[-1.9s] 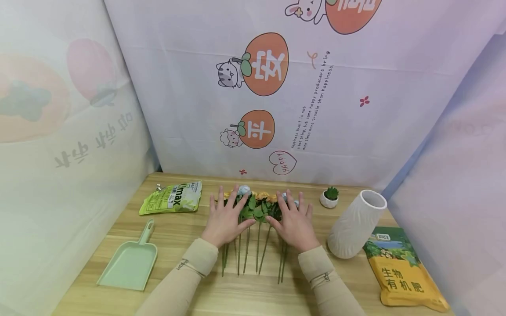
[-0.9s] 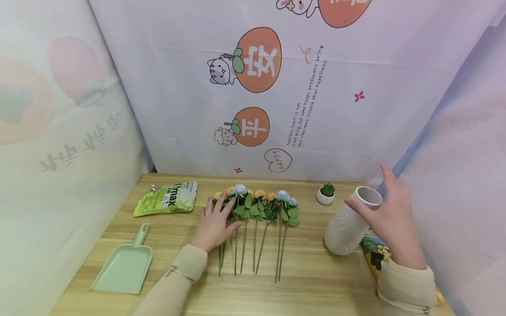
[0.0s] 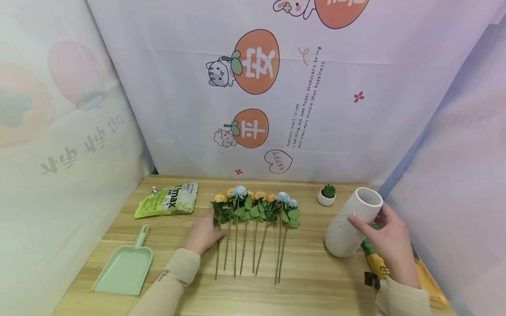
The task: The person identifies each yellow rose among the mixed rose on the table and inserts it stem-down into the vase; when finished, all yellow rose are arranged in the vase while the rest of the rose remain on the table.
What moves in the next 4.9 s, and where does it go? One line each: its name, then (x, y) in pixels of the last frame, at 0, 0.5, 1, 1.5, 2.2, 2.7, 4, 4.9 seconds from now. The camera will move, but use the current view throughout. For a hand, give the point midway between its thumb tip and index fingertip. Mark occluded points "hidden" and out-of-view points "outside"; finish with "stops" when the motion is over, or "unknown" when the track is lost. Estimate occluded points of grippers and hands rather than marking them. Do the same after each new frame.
yellow rose: (218, 229) (214, 229) (222, 210) (270, 160) (358, 131) (361, 146) (360, 181) (360, 185)
left hand: (224, 219) (220, 223) (229, 202) (277, 158) (367, 132) (371, 146) (365, 185) (358, 188)

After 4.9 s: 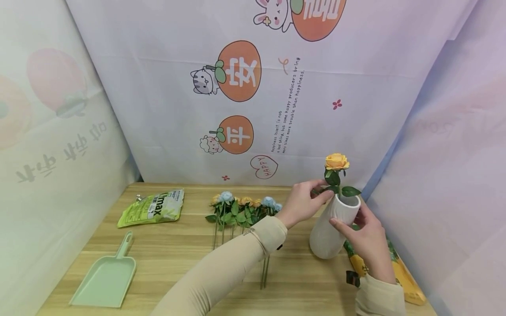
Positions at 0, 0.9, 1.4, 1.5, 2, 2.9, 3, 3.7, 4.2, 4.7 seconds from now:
yellow rose: (217, 228) (217, 228) (217, 228) (217, 228) (217, 228) (215, 232) (214, 232) (210, 225) (220, 201) (265, 174)
left hand: (337, 189) (300, 187) (246, 191) (238, 194) (216, 215) (225, 229) (225, 228) (217, 219) (228, 199) (273, 171)

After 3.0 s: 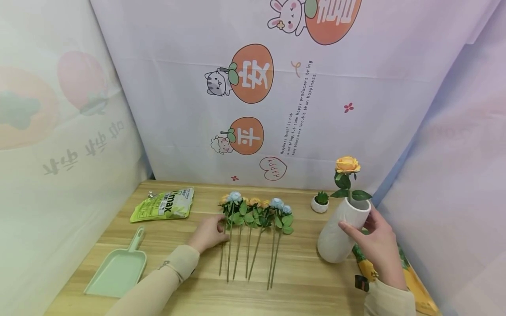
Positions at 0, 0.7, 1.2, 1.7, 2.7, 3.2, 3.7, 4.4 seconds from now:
yellow rose: (224, 230) (220, 223) (231, 199) (276, 173) (333, 143) (343, 151) (350, 163) (349, 177)
left hand: (233, 227) (226, 218) (237, 198) (283, 172) (338, 140) (353, 158) (356, 173) (355, 175)

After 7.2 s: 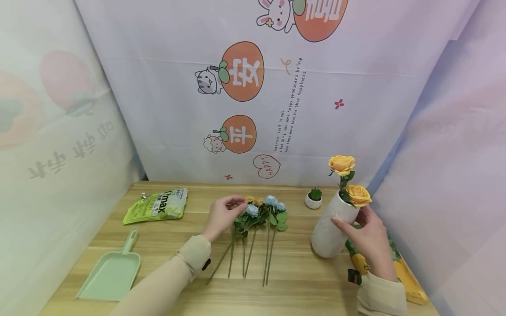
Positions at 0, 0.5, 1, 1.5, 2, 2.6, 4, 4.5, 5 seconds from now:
yellow rose: (234, 231) (234, 231) (234, 231) (238, 231) (238, 231) (233, 229) (276, 186) (320, 158) (323, 140)
left hand: (252, 203) (239, 216) (240, 224) (242, 226) (241, 226) (238, 221) (281, 180) (322, 152) (327, 137)

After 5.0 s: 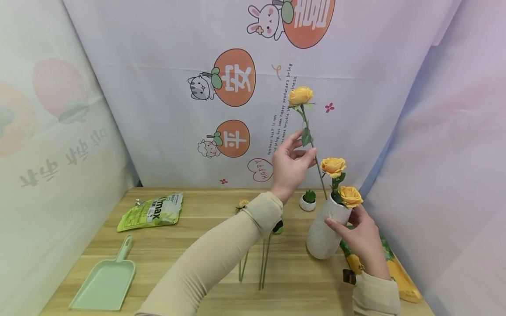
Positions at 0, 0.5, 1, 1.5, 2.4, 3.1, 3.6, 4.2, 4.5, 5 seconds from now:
yellow rose: (311, 142) (318, 143) (326, 155) (327, 166) (333, 178) stops
left hand: (317, 139) (324, 139) (333, 155) (335, 171) (334, 184) (327, 186) (279, 190) (248, 208) (249, 223) (253, 232)

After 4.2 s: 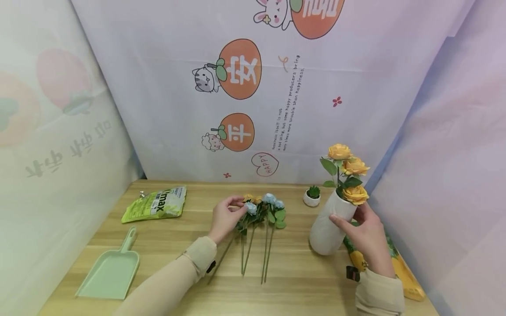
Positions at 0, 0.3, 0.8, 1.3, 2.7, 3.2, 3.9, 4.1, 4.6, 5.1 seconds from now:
yellow rose: (253, 231) (253, 231) (253, 231) (253, 231) (254, 231) (253, 230) (253, 228) (252, 227) (256, 216) (264, 203)
left hand: (252, 204) (252, 218) (256, 227) (261, 231) (263, 227) (264, 226) (262, 222) (261, 219) (263, 210) (270, 196)

